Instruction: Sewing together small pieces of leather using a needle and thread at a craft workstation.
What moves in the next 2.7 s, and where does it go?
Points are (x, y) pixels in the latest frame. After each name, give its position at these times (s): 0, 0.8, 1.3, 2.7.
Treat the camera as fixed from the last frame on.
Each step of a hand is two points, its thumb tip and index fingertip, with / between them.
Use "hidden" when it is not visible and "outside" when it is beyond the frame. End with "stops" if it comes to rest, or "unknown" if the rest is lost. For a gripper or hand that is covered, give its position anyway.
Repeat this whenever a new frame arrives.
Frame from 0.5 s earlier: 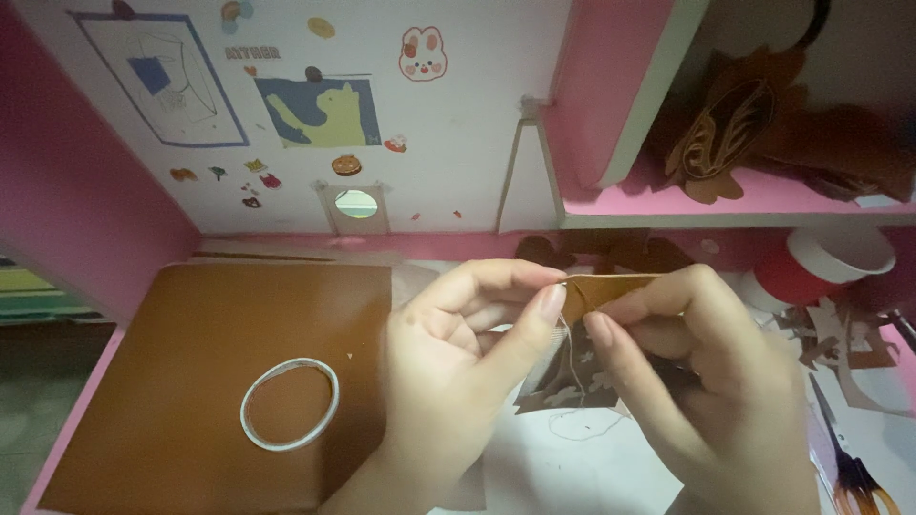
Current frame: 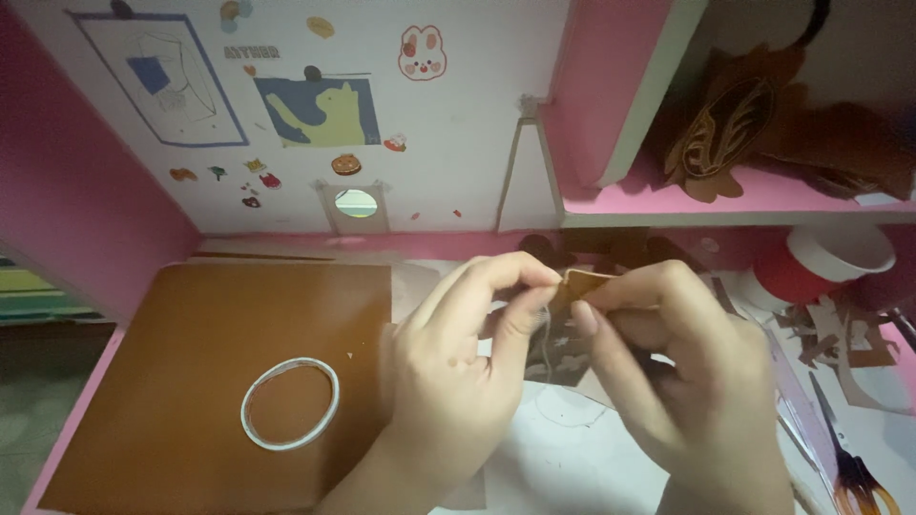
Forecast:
brown leather piece with flower cutouts: (575, 329) (561, 323) (582, 348) (624, 385)
sewing needle with thread: (572, 290) (567, 275) (591, 277) (658, 315)
left hand: (543, 296)/(543, 277) (540, 285)/(534, 267) (567, 308)/(568, 283) (580, 356)/(622, 325)
right hand: (586, 324)/(604, 314) (573, 318)/(584, 321) (599, 303)/(598, 278) (762, 228)/(709, 187)

